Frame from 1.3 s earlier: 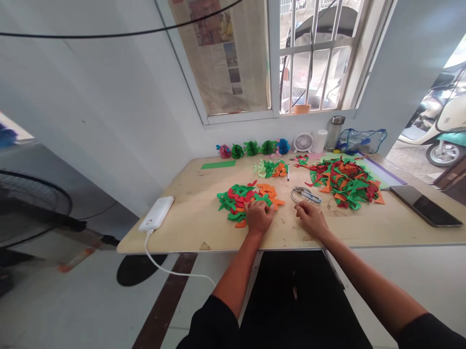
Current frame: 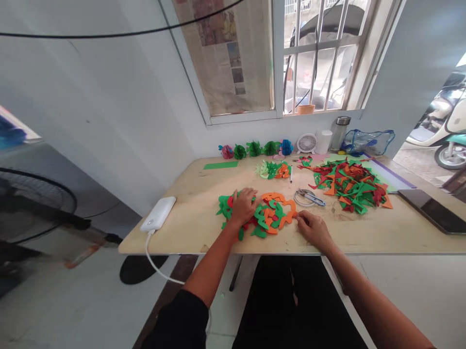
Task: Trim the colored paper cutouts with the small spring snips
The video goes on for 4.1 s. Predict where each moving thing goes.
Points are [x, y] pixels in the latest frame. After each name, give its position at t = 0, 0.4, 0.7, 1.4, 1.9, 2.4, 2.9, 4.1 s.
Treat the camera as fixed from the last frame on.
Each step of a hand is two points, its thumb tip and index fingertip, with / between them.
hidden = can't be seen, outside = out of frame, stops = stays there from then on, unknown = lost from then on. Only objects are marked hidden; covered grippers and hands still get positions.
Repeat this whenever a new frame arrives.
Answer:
pile of green, red and orange curved paper cutouts: [255, 212] [257, 213] [257, 213] [252, 212] [252, 212] [252, 210] [246, 207] [247, 209]
small metal spring snips: [312, 198] [312, 198] [312, 198] [312, 198] [312, 198] [312, 198] [312, 198] [314, 186]
left hand: [258, 198]/[257, 195] [236, 205]/[233, 199] [236, 202]/[234, 196] [237, 203]/[236, 197] [230, 204]/[234, 199] [293, 224]/[293, 215] [278, 219]/[284, 214] [304, 207]/[304, 208]
right hand: [298, 218]/[296, 222] [303, 215]/[299, 213] [290, 219]/[286, 210] [272, 217]/[270, 208] [300, 214]/[295, 206] [308, 217]/[302, 210] [309, 215]/[303, 209] [311, 190]/[312, 185]

